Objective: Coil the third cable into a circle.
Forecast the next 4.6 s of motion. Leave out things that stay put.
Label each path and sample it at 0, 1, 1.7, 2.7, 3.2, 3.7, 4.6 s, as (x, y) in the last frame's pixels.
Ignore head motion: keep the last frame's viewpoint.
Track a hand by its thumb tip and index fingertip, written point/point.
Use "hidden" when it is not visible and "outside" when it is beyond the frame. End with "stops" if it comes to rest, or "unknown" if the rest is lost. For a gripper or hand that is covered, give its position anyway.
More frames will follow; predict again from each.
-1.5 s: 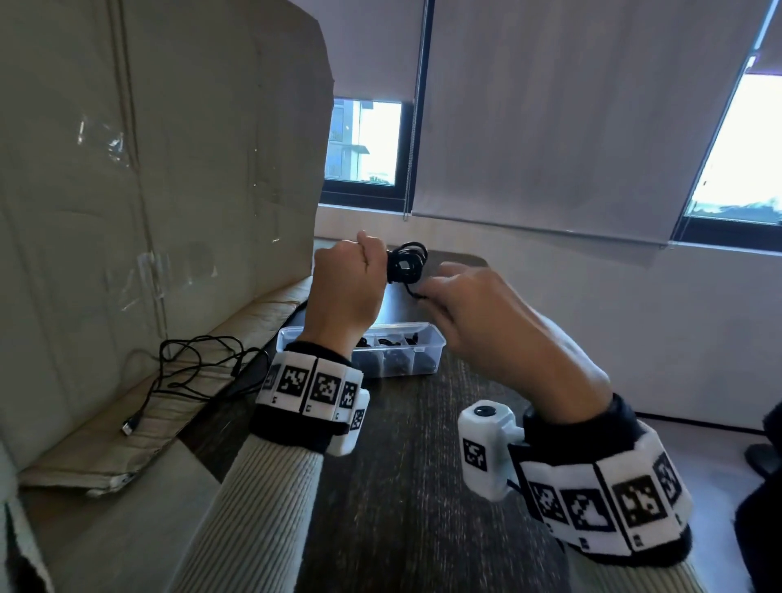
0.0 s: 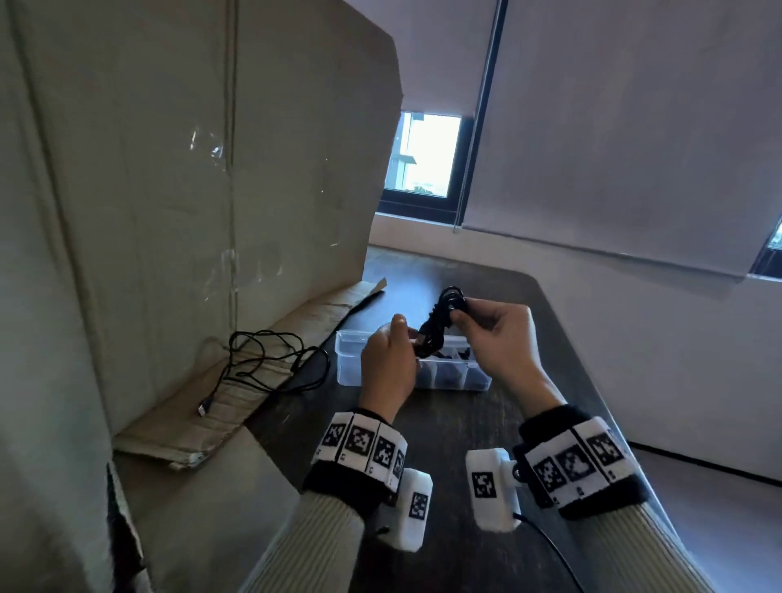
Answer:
black cable: (439, 322) (378, 349) hidden hidden hidden hidden hidden
black USB cable: (265, 362) (265, 362) (268, 359) (483, 364) (564, 351) (697, 366) (572, 274)
left hand: (402, 312)/(419, 339) (284, 352)/(301, 352) (248, 356)/(273, 352) (450, 309)/(429, 271) (497, 294)/(505, 292) (521, 366)/(517, 342) (488, 261)/(507, 275)
right hand: (451, 312)/(446, 301) (382, 334)/(383, 330) (294, 330)/(310, 343) (506, 277)/(491, 276) (740, 252)/(720, 239) (755, 268)/(736, 255) (658, 287)/(651, 283)

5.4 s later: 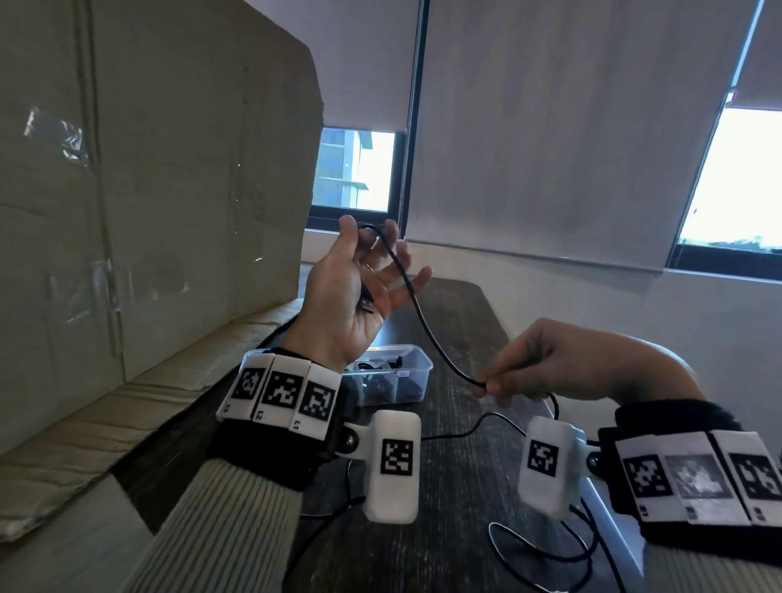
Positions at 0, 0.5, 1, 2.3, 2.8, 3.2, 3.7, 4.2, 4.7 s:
black USB cable: (422, 318) (423, 306) (418, 300) (372, 287) (401, 295) (425, 309) (405, 288) (339, 281) (437, 328)
left hand: (349, 215)/(375, 236) (384, 201)/(407, 217) (413, 255)/(430, 285) (355, 228)/(375, 234) (387, 237)/(415, 261) (428, 240)/(457, 316) (402, 237)/(434, 255) (301, 207)/(333, 234) (457, 270)/(457, 336)
right hand: (489, 391)/(475, 392) (427, 355)/(427, 363) (444, 303)/(428, 321) (402, 351)/(396, 363) (444, 290)/(438, 304) (433, 274)/(435, 283) (457, 286)/(460, 284) (418, 315)/(408, 357) (458, 272)/(453, 273)

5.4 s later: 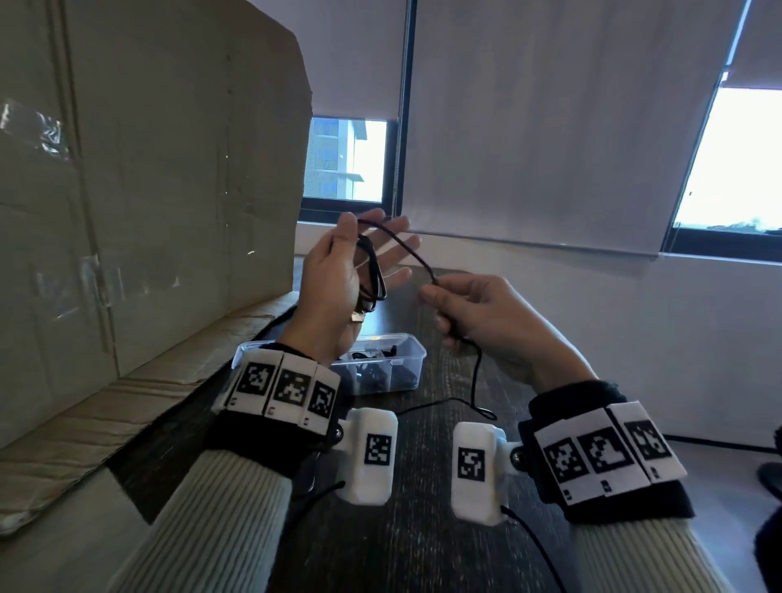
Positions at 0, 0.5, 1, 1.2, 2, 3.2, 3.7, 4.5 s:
black USB cable: (373, 271) (387, 317) (413, 304) (375, 281) (396, 313) (353, 287) (427, 304) (360, 277)
left hand: (346, 214)/(386, 217) (372, 222)/(410, 270) (441, 295)/(443, 325) (382, 235)/(413, 262) (386, 226)/(407, 296) (352, 214)/(366, 218) (464, 293)/(443, 330) (339, 216)/(363, 226)
right hand: (425, 289)/(414, 305) (400, 318)/(386, 336) (431, 278)/(444, 281) (459, 258)/(471, 282) (405, 316)/(392, 319) (413, 378)/(392, 384) (442, 282)/(433, 277) (414, 356)/(393, 349)

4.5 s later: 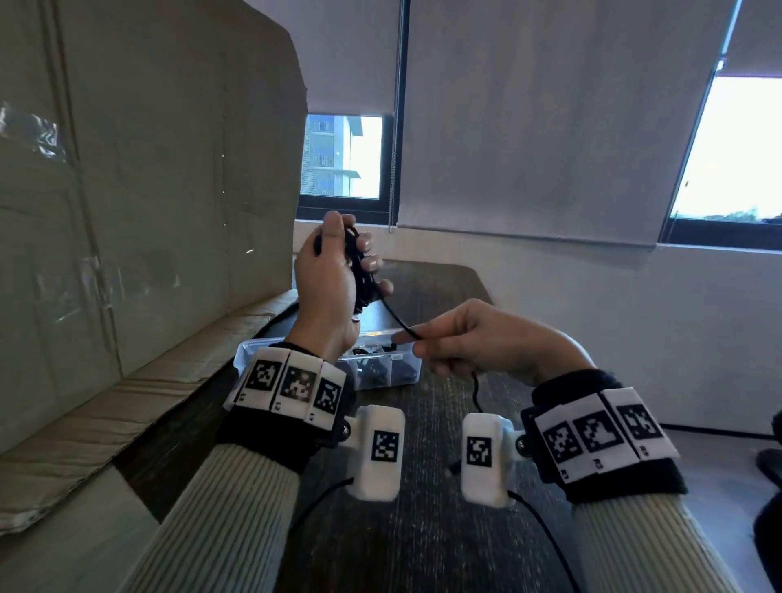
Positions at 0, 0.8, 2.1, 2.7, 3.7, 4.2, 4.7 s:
black USB cable: (359, 273) (420, 321) (421, 301) (435, 319) (419, 330) (420, 268) (413, 305)
left hand: (337, 212)/(361, 222) (415, 262)/(428, 330) (403, 233)/(433, 300) (414, 268)/(413, 315) (416, 270)/(391, 317) (381, 222)/(384, 279) (398, 256)/(393, 309)
right hand: (414, 350)/(393, 343) (417, 301)/(421, 294) (419, 275)/(404, 265) (469, 270)/(444, 257) (397, 305)/(405, 292) (418, 298)/(406, 285) (418, 326)/(405, 325)

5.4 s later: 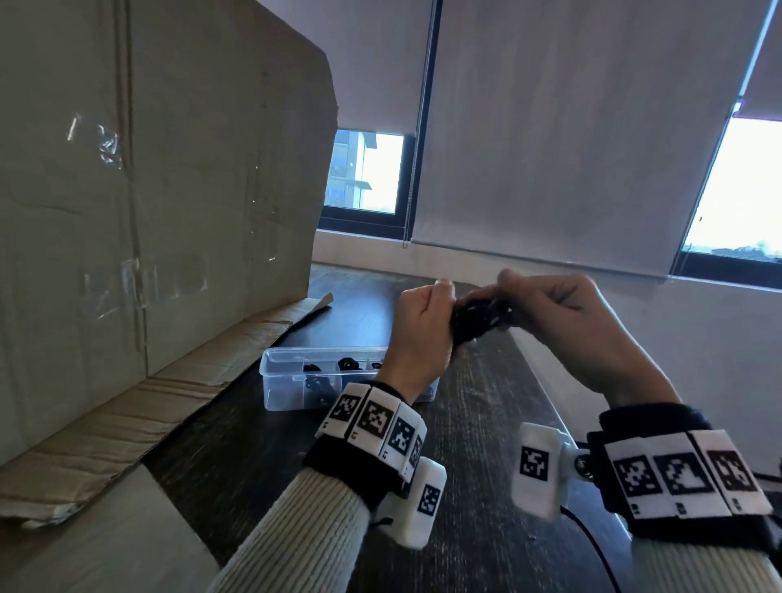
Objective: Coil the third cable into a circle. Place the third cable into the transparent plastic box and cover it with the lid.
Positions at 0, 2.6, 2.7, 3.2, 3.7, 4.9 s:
black USB cable: (477, 318) hidden hidden hidden (285, 399) hidden
transparent plastic box with lid: (349, 377) (349, 377) (349, 377) (353, 383) (350, 382) (367, 402)
left hand: (446, 277)/(459, 323) (251, 356)/(270, 363) (252, 357)/(265, 362) (251, 356)/(260, 357) (268, 352)/(275, 366) (330, 420)/(326, 380)
right hand: (498, 280)/(471, 298) (270, 369)/(282, 361) (277, 375)/(291, 367) (280, 391)/(285, 383) (393, 334)/(415, 342) (440, 399)/(425, 372)

